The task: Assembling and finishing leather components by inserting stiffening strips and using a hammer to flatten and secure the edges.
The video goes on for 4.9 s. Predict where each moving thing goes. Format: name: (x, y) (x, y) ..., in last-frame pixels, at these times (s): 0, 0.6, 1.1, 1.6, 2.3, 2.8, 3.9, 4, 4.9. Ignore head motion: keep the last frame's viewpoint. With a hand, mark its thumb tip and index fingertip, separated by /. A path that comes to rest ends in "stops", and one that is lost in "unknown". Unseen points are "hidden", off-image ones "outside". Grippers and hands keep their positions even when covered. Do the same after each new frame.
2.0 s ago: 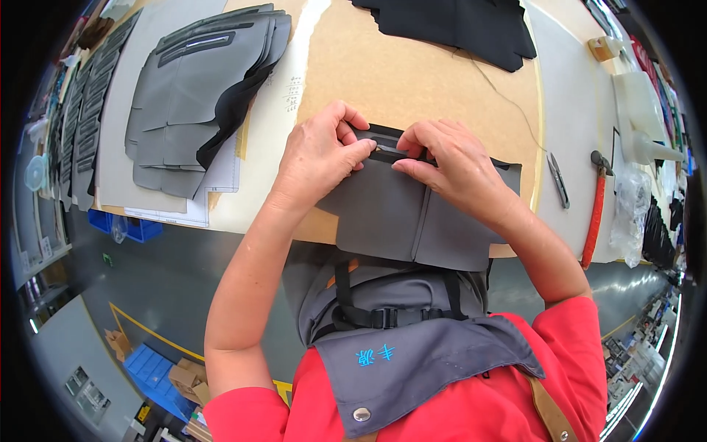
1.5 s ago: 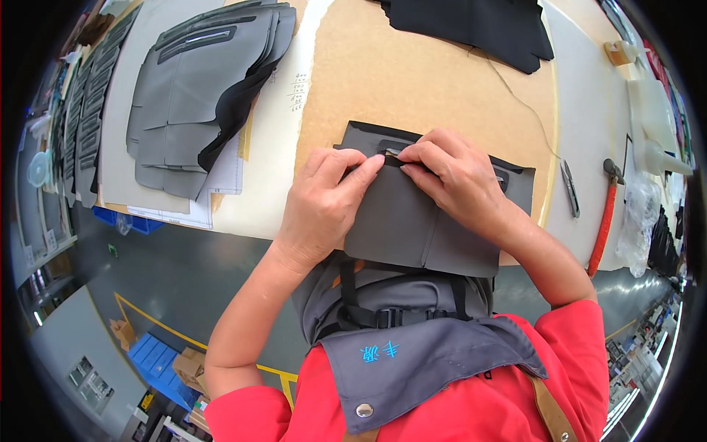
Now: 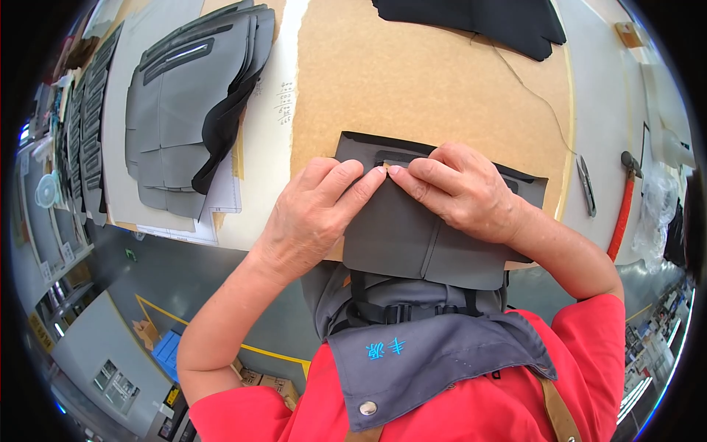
left hand: (344, 198)/(382, 170) (329, 204)/(374, 172) (323, 199)/(365, 169) (362, 190)/(384, 163) (360, 200)/(398, 174) (379, 210)/(403, 175) (394, 225)/(420, 185) (398, 225)/(426, 186) (404, 231)/(430, 197)
right hand: (425, 194)/(399, 168) (428, 193)/(394, 170) (422, 193)/(392, 167) (425, 183)/(423, 170) (445, 195)/(422, 179) (445, 198)/(425, 178) (464, 204)/(454, 191) (466, 207)/(454, 193) (468, 219)/(456, 198)

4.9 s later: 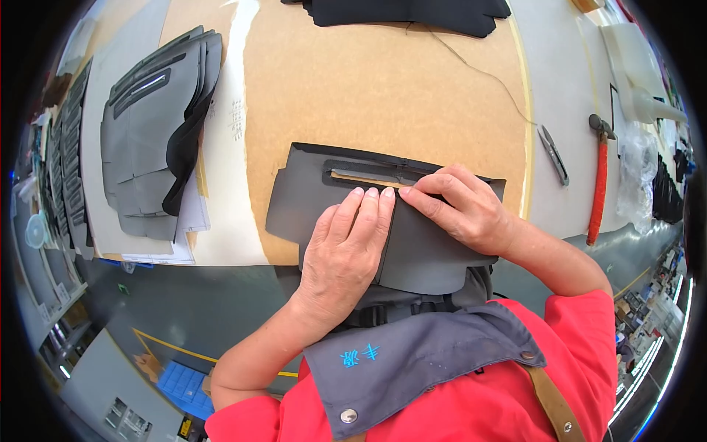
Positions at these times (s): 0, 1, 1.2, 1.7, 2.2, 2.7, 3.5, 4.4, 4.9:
left hand: (367, 229)/(387, 192) (366, 232)/(393, 196) (364, 234)/(393, 197) (364, 228)/(395, 191) (378, 230)/(408, 191) (396, 233)/(423, 198) (402, 237)/(431, 201) (407, 240)/(430, 206) (411, 244)/(433, 210)
right hand: (431, 209)/(412, 189) (433, 215)/(417, 192) (438, 213)/(420, 195) (444, 206)/(428, 190) (448, 208)/(432, 191) (454, 209)/(442, 196) (461, 209)/(463, 200) (463, 225)/(451, 210) (467, 228)/(455, 210)

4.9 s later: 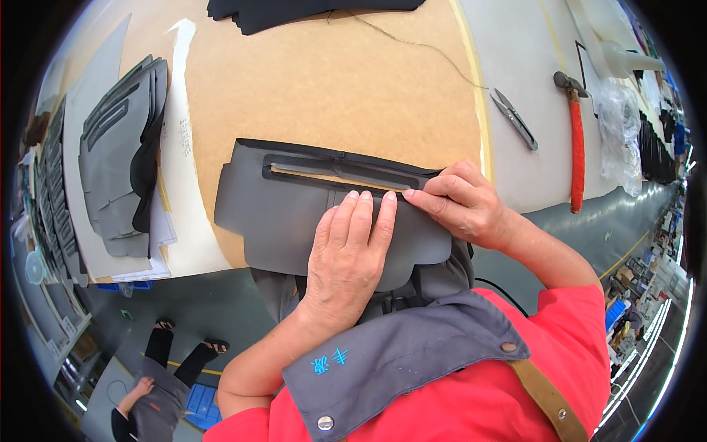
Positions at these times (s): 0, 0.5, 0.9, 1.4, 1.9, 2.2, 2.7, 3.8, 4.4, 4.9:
gray leather panel with black-edged slot: (335, 212) (332, 215) (331, 215) (329, 210) (300, 162) (274, 134) (283, 126) (335, 118) (335, 124) (340, 127)
left hand: (371, 234)/(387, 195) (368, 236)/(383, 198) (359, 236)/(381, 196) (350, 233)/(379, 190) (294, 203)/(329, 199) (248, 194)/(276, 164) (257, 181)/(284, 160) (280, 215)/(273, 184) (278, 218)/(274, 182) (259, 226)/(271, 192)
right hand: (430, 210)/(412, 192) (438, 216)/(416, 200) (434, 210)/(412, 198) (423, 203)/(402, 190) (411, 191)/(400, 180) (373, 145)/(363, 132) (321, 142)/(328, 127) (307, 180)/(297, 171) (324, 198)/(293, 182) (322, 200)/(293, 182)

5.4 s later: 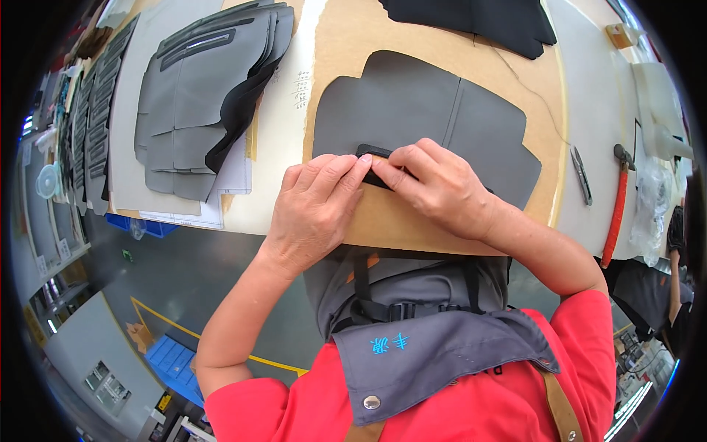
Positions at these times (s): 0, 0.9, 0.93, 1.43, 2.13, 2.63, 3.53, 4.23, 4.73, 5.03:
gray leather panel with black-edged slot: (441, 126) (442, 130) (441, 128) (441, 131) (440, 128) (439, 127) (442, 136) stops
left hand: (350, 189)/(370, 158) (354, 195)/(381, 166) (354, 195)/(381, 166) (356, 202)/(385, 173) (368, 207)/(396, 173) (366, 215)/(405, 178) (378, 223)/(419, 188) (393, 227)/(420, 190) (396, 229)/(422, 193) (388, 228)/(421, 193)
right hand: (405, 186)/(386, 163) (424, 189)/(420, 174) (424, 186)/(419, 173) (434, 200)/(413, 177) (437, 189)/(430, 175) (448, 204)/(431, 181) (459, 212)/(442, 189) (460, 216)/(445, 191) (458, 219)/(439, 193) (462, 217)/(448, 194)

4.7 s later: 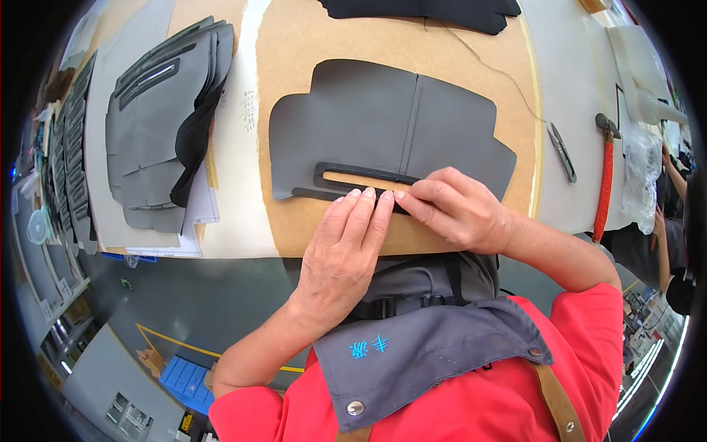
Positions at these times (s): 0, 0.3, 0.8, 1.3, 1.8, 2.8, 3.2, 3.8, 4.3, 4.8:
gray leather panel with black-edged slot: (402, 135) (400, 135) (400, 136) (398, 134) (399, 135) (400, 138) (397, 139) (406, 143) (416, 146) (410, 144)
red-handled hammer: (606, 176) (606, 176) (606, 176) (606, 176) (606, 176) (606, 176) (606, 176) (606, 176) (601, 177) (527, 248)
left hand: (366, 233)/(385, 194) (357, 234)/(385, 193) (358, 233)/(394, 198) (363, 229)/(394, 193) (367, 227)/(405, 191) (408, 237)/(421, 200) (411, 237)/(430, 204) (416, 247)/(449, 211) (385, 227)/(401, 205) (389, 221)/(398, 202)
right hand: (428, 214)/(403, 192) (433, 212)/(413, 191) (437, 216)/(417, 191) (444, 212)/(427, 191) (450, 209)/(431, 187) (466, 207)/(453, 195) (469, 219)/(454, 205) (545, 164)/(546, 149) (587, 184)/(593, 173) (506, 246)/(523, 225)

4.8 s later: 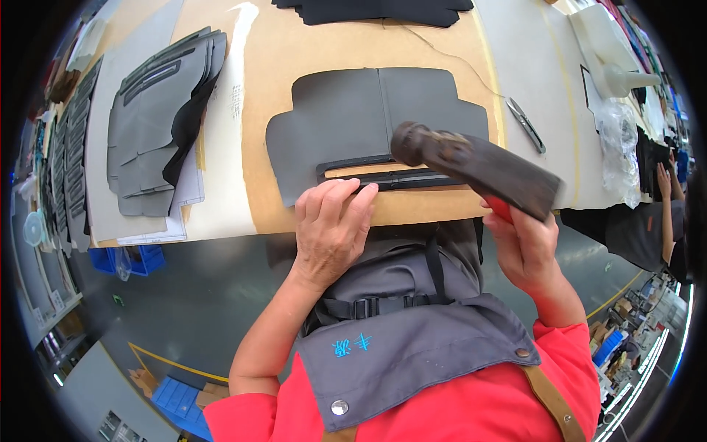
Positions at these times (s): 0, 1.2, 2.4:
red-handled hammer: (497, 201) (494, 194) (580, 153)
left hand: (366, 206)/(373, 184) (361, 203)/(373, 186) (364, 202)/(386, 177)
right hand: (480, 212)/(486, 174) (483, 199)/(480, 161) (427, 208)/(414, 183)

